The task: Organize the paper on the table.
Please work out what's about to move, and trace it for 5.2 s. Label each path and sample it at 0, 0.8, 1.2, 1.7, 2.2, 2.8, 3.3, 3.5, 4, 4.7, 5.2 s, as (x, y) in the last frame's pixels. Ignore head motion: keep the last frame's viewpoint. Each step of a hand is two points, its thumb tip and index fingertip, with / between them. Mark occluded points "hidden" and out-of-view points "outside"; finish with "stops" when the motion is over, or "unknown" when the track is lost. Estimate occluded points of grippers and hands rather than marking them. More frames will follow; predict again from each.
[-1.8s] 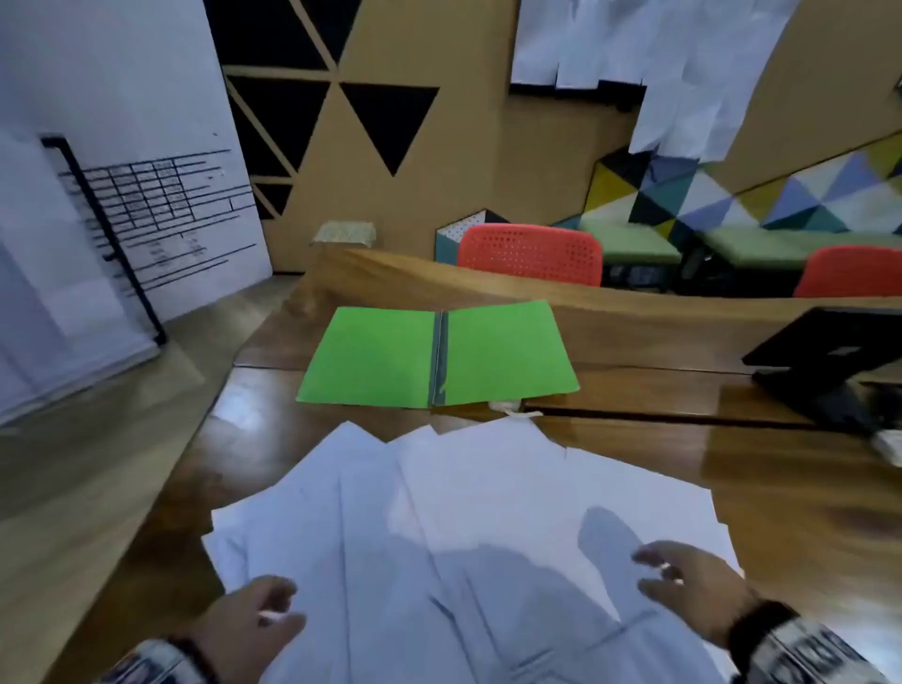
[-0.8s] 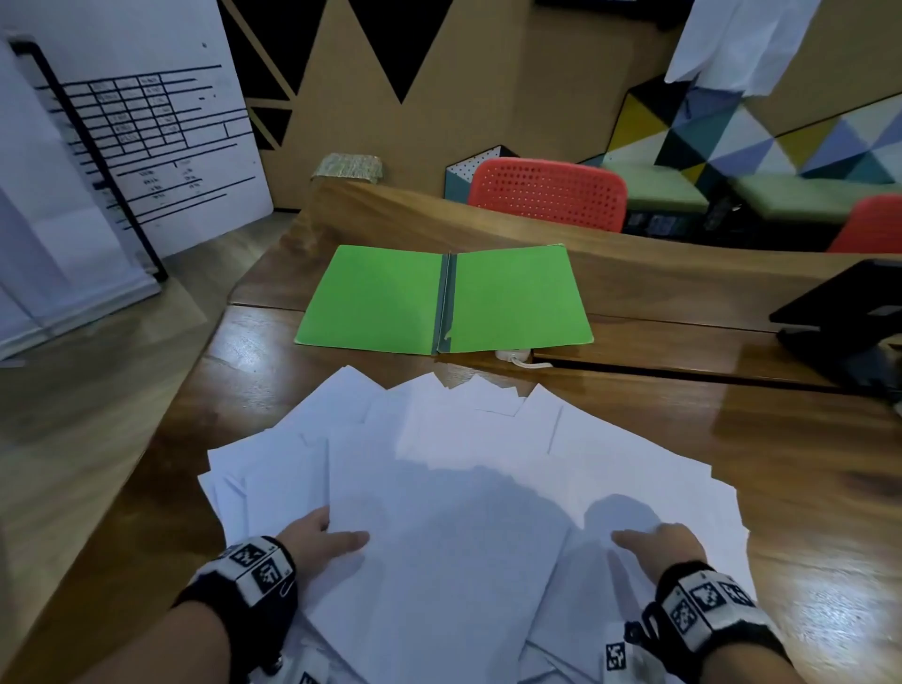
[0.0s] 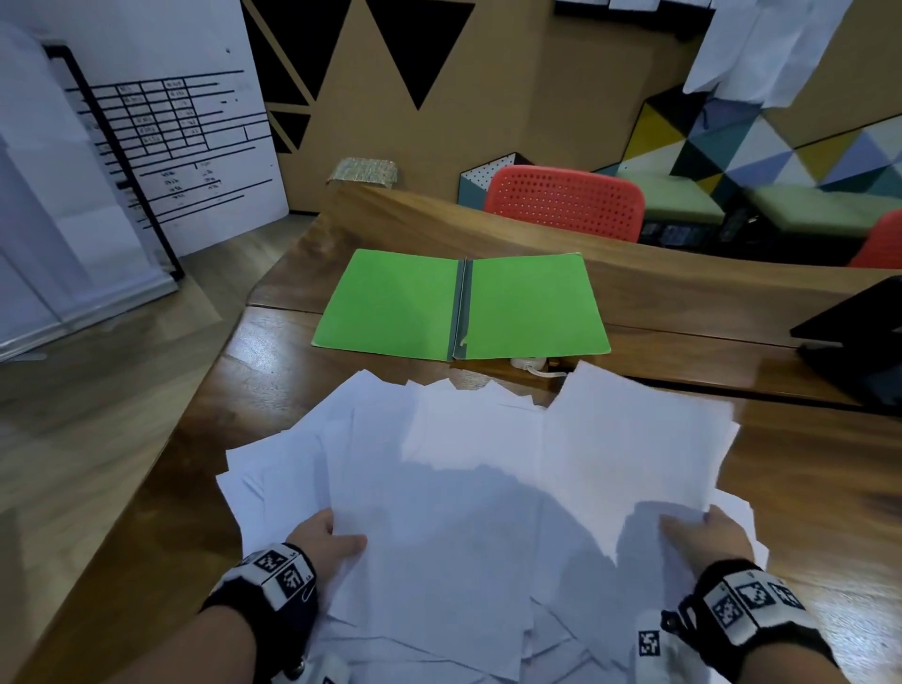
stack of white paper sheets: (458, 522) (455, 539) (454, 551) (466, 548) (466, 540) (452, 562) (460, 538) stops
right hand: (660, 526)/(671, 525) (652, 460)/(665, 445) (549, 530)/(555, 502) (629, 547)/(639, 541) (568, 510)/(588, 513) (697, 397)/(712, 389) (549, 530)/(564, 498) (656, 547)/(704, 554) (662, 555)/(677, 559) (712, 526)/(719, 530) (604, 478)/(604, 462)

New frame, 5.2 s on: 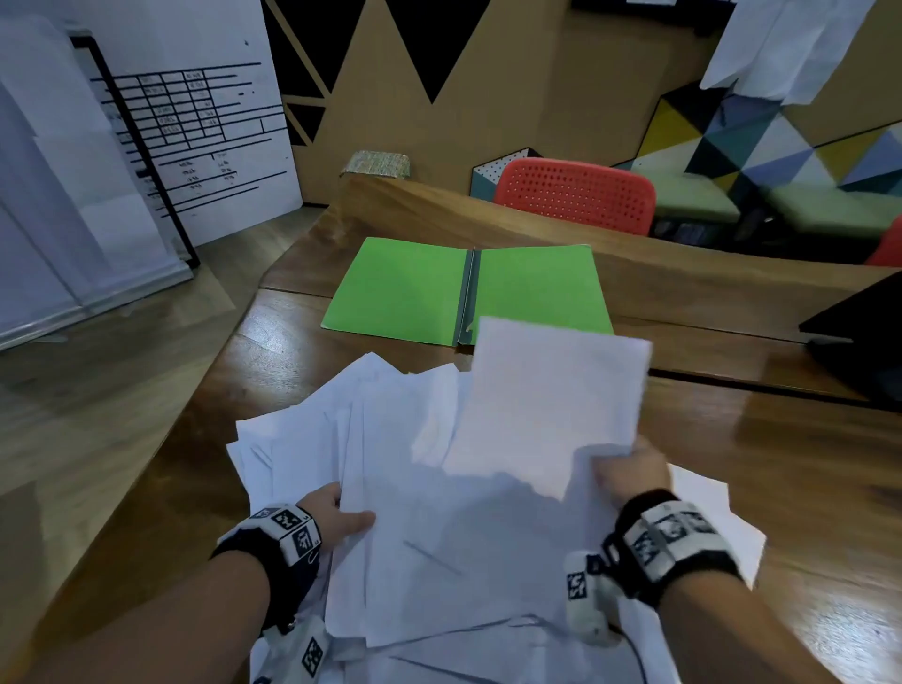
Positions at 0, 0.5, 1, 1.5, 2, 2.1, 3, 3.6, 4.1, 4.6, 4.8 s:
stack of white paper sheets: (458, 511) (452, 520) (449, 522) (450, 527) (448, 517) (450, 517) (454, 507) (465, 515) (437, 525) (452, 531) (449, 529)
left hand: (376, 506)/(357, 498) (382, 513)/(354, 497) (381, 513)/(353, 497) (383, 516)/(362, 499) (372, 503)/(350, 503) (372, 503)/(352, 505) (381, 503)/(371, 511) (399, 467)/(359, 477) (352, 514)/(341, 477) stops
right hand: (602, 459)/(603, 445) (656, 541)/(716, 549) (686, 542)/(722, 553) (758, 360)/(781, 367) (572, 492)/(612, 472) (574, 506)/(614, 502) (654, 509)/(670, 521) (555, 492)/(563, 480) (569, 530)/(586, 537) (652, 543)/(659, 549) (630, 531)/(649, 539)

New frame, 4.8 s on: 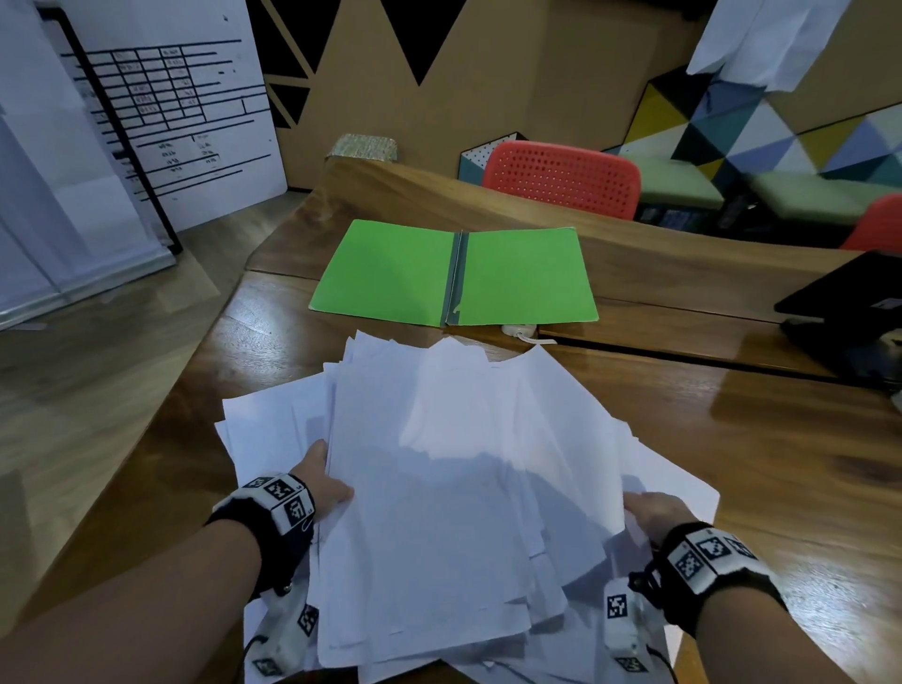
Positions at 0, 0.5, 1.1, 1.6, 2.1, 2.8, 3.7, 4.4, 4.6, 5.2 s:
stack of white paper sheets: (437, 501) (438, 499) (430, 502) (436, 504) (440, 505) (411, 497) (425, 494) (428, 490) stops
left hand: (349, 488)/(336, 456) (348, 490)/(332, 455) (352, 490)/(330, 461) (371, 471)/(328, 452) (360, 491)/(331, 457) (335, 481)/(308, 444) (346, 489)/(334, 451) stops
right hand: (610, 499)/(628, 507) (627, 482)/(641, 486) (710, 347)/(720, 348) (520, 475)/(537, 465) (554, 490)/(583, 486) (692, 433)/(691, 449) (614, 494)/(650, 496) (578, 505)/(633, 488) (574, 515)/(604, 512) (595, 488)/(629, 492)

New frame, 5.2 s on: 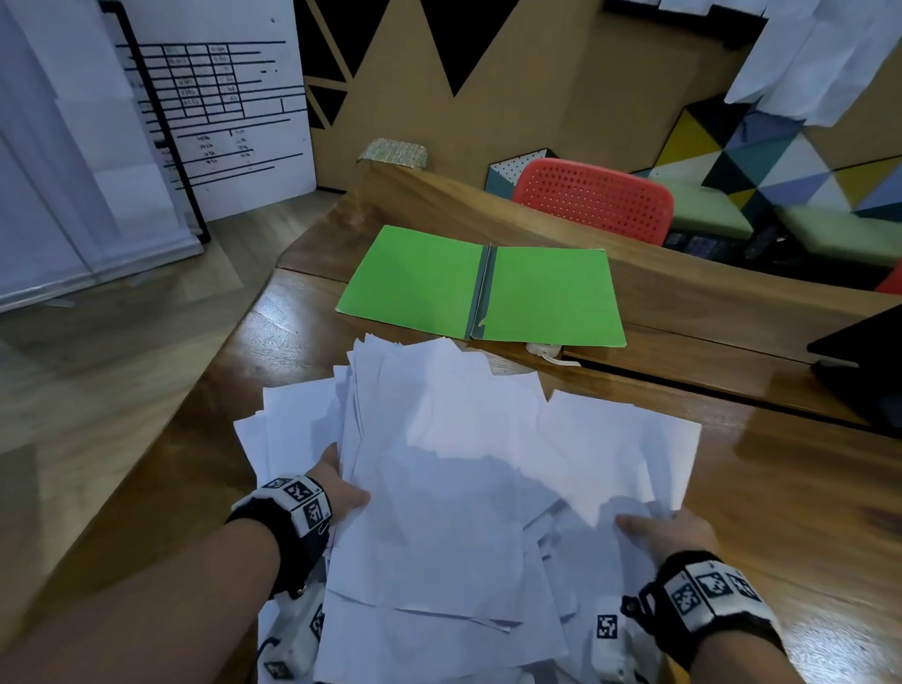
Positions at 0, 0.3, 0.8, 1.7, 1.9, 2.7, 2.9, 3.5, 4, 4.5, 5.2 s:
stack of white paper sheets: (440, 501) (432, 508) (433, 503) (437, 494) (446, 487) (490, 495) (483, 499) (487, 483) (479, 489) (474, 497) (471, 474)
left hand: (366, 496)/(349, 455) (360, 499)/(346, 454) (360, 498)/(346, 455) (381, 499)/(372, 462) (379, 510)/(380, 482) (370, 465)/(324, 440) (380, 480)/(342, 468) (449, 506)/(438, 475) (339, 470)/(290, 466) (335, 473)/(324, 469) (400, 517)/(409, 483)
right hand: (615, 520)/(649, 527) (595, 550)/(612, 548) (719, 459)/(738, 479) (533, 495)/(572, 473) (530, 504)/(549, 490) (562, 512)/(580, 531) (549, 525)/(571, 537) (538, 504)/(560, 511) (545, 506)/(560, 515) (554, 510)/(574, 519) (531, 484)/(567, 465)

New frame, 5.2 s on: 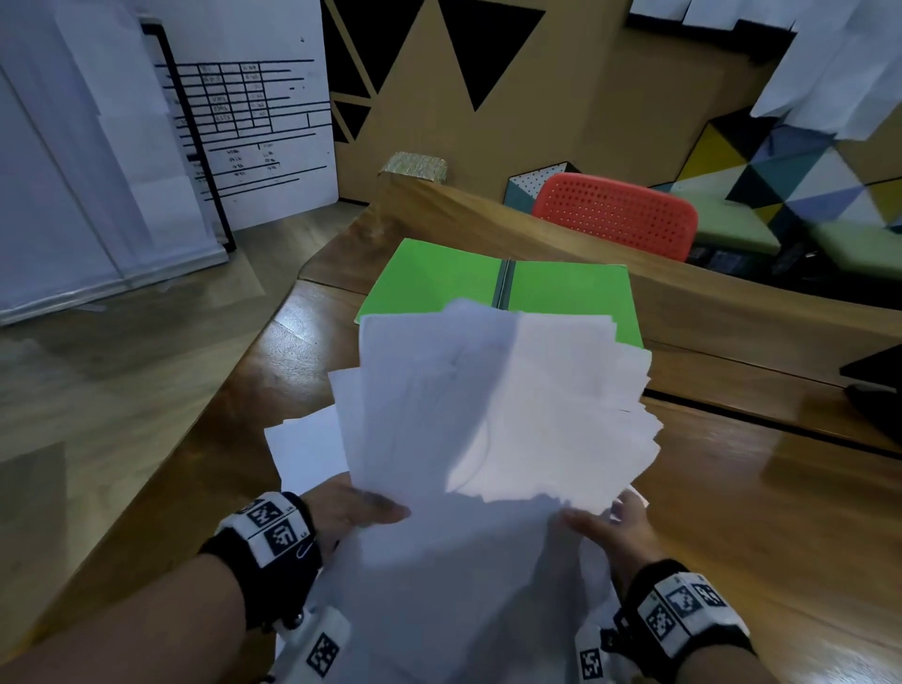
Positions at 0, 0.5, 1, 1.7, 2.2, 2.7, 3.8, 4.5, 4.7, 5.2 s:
stack of white paper sheets: (486, 494) (467, 505) (471, 520) (441, 517) (452, 519) (459, 516) (454, 514) (441, 520) (458, 511) (457, 510)
left hand: (414, 536)/(423, 501) (426, 504)/(399, 477) (336, 487)/(322, 489) (373, 463)/(346, 474) (378, 510)/(383, 495) (381, 514)/(386, 484) (395, 525)/(369, 522) (369, 525)/(350, 517) (375, 474)/(373, 498) (417, 487)/(400, 505)
right hand: (548, 506)/(585, 487) (522, 532)/(529, 530) (530, 534)/(545, 520) (495, 527)/(508, 513) (594, 556)/(586, 555) (576, 548)/(580, 554) (551, 526)/(563, 528) (666, 428)/(671, 435) (556, 529)/(563, 523) (527, 540)/(533, 521)

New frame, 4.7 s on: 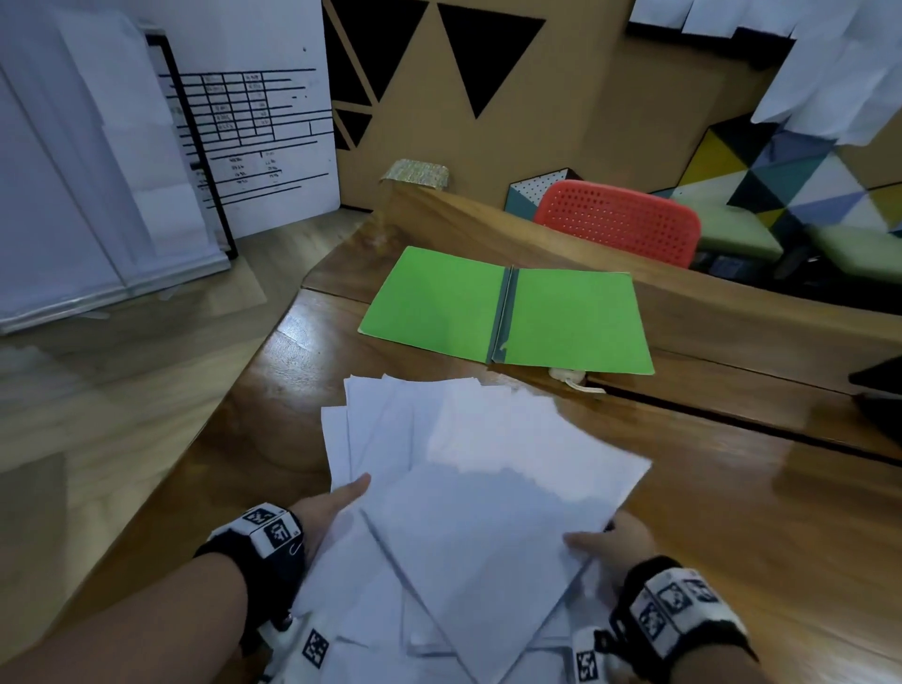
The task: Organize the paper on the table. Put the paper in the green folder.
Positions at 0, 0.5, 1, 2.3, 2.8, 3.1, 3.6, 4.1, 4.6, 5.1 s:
stack of white paper sheets: (465, 525) (464, 524) (523, 476) (541, 389) (512, 417) (536, 379) (532, 439) (530, 439) (519, 425) (519, 423)
left hand: (381, 487)/(378, 511) (424, 502)/(406, 518) (461, 517)/(451, 475) (482, 377)/(457, 349) (462, 403)/(432, 358) (460, 369)/(441, 331) (478, 374)/(454, 311) (467, 292)/(447, 321) (474, 354)/(432, 308) (434, 306)/(440, 299)
right hand: (564, 544)/(572, 537) (535, 554)/(540, 534) (578, 515)/(590, 489) (607, 404)/(633, 386) (577, 434)/(602, 379) (614, 410)/(632, 353) (636, 371)/(721, 316) (682, 355)/(669, 358) (624, 400)/(619, 360) (648, 338)/(659, 354)

